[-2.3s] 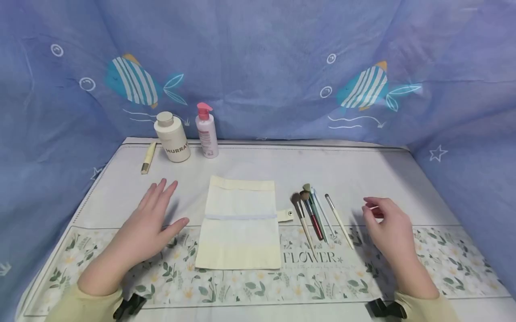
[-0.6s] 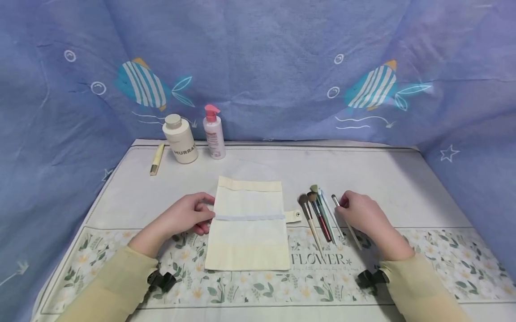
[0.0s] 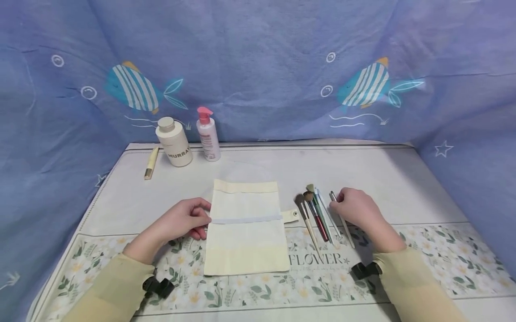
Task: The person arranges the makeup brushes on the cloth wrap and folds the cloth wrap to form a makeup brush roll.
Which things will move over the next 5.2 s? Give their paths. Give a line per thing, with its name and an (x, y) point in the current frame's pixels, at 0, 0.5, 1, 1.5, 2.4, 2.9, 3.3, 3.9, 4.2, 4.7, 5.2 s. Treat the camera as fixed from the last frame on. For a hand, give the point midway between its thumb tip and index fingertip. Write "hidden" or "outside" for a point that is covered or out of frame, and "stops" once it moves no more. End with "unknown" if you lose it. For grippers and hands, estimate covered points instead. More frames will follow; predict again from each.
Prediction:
thin cream-handled makeup brush: (343, 220) (342, 214) (342, 213) (343, 211) (340, 210) (336, 209) (331, 209) (322, 213) (319, 212) (309, 210) (307, 209)
right hand: (340, 207) (341, 199) (342, 196) (343, 193) (337, 189) (335, 188) (330, 188) (321, 192) (318, 191) (308, 189) (305, 187)

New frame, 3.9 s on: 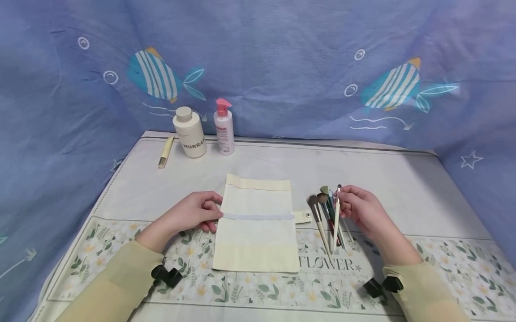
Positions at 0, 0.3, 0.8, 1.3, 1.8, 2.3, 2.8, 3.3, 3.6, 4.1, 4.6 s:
thin cream-handled makeup brush: (337, 217) (333, 216) (324, 212) (321, 211) (313, 206) (302, 201) (302, 192) (302, 190) (302, 189) (298, 192) (292, 203)
right hand: (337, 195) (335, 194) (324, 191) (321, 189) (313, 184) (307, 179) (310, 174) (313, 172) (310, 173) (304, 177) (296, 183)

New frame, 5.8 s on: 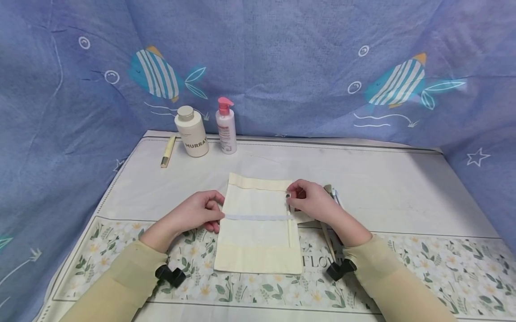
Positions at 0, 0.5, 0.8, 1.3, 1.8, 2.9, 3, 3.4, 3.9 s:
right hand: (288, 198) (292, 194) (302, 188) (328, 190) (338, 193) (341, 199) (341, 200) (342, 200) (346, 201)

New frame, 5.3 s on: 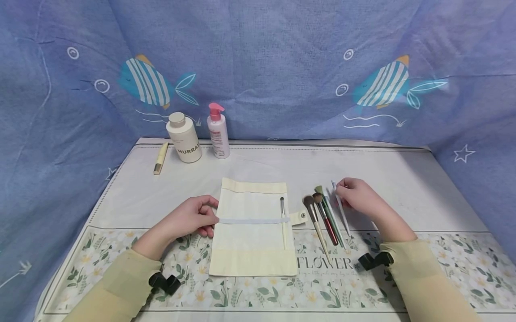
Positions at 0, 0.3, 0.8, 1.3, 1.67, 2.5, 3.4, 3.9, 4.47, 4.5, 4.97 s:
thin pale blue makeup brush: (341, 208) (346, 205) (340, 203) (338, 200) (332, 200) (321, 203) (309, 206) (300, 201) (294, 197) (294, 196) (289, 194)
right hand: (340, 194) (339, 188) (338, 186) (336, 181) (332, 183) (325, 186) (314, 188) (307, 183) (300, 175) (300, 175) (294, 174)

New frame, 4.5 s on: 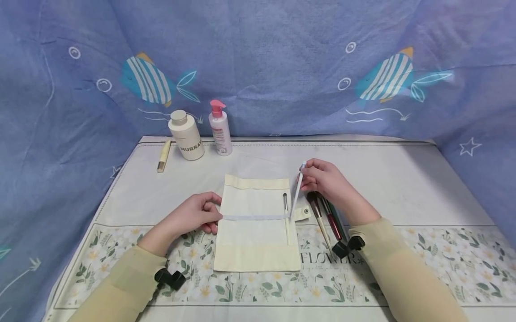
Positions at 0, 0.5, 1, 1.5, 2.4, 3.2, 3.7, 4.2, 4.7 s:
thin pale blue makeup brush: (297, 192) (291, 191) (287, 189) (285, 190) (282, 198) (278, 213) (279, 219) stops
right hand: (302, 172) (297, 171) (293, 169) (291, 170) (285, 175) (278, 189) (278, 196) (278, 200) (279, 201)

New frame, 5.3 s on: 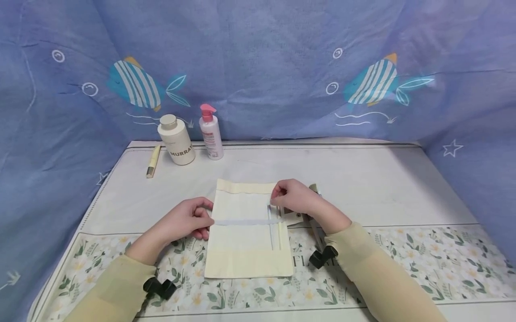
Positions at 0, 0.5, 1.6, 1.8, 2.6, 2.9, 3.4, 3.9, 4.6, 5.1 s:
thin pale blue makeup brush: hidden hidden (329, 218) (329, 218) (328, 216) (328, 217) (333, 219) (327, 213) (322, 204) (319, 201)
right hand: (272, 202) (294, 193) (319, 192) (320, 194) (325, 200) (325, 200) (324, 201) (323, 197) (322, 185) (320, 183)

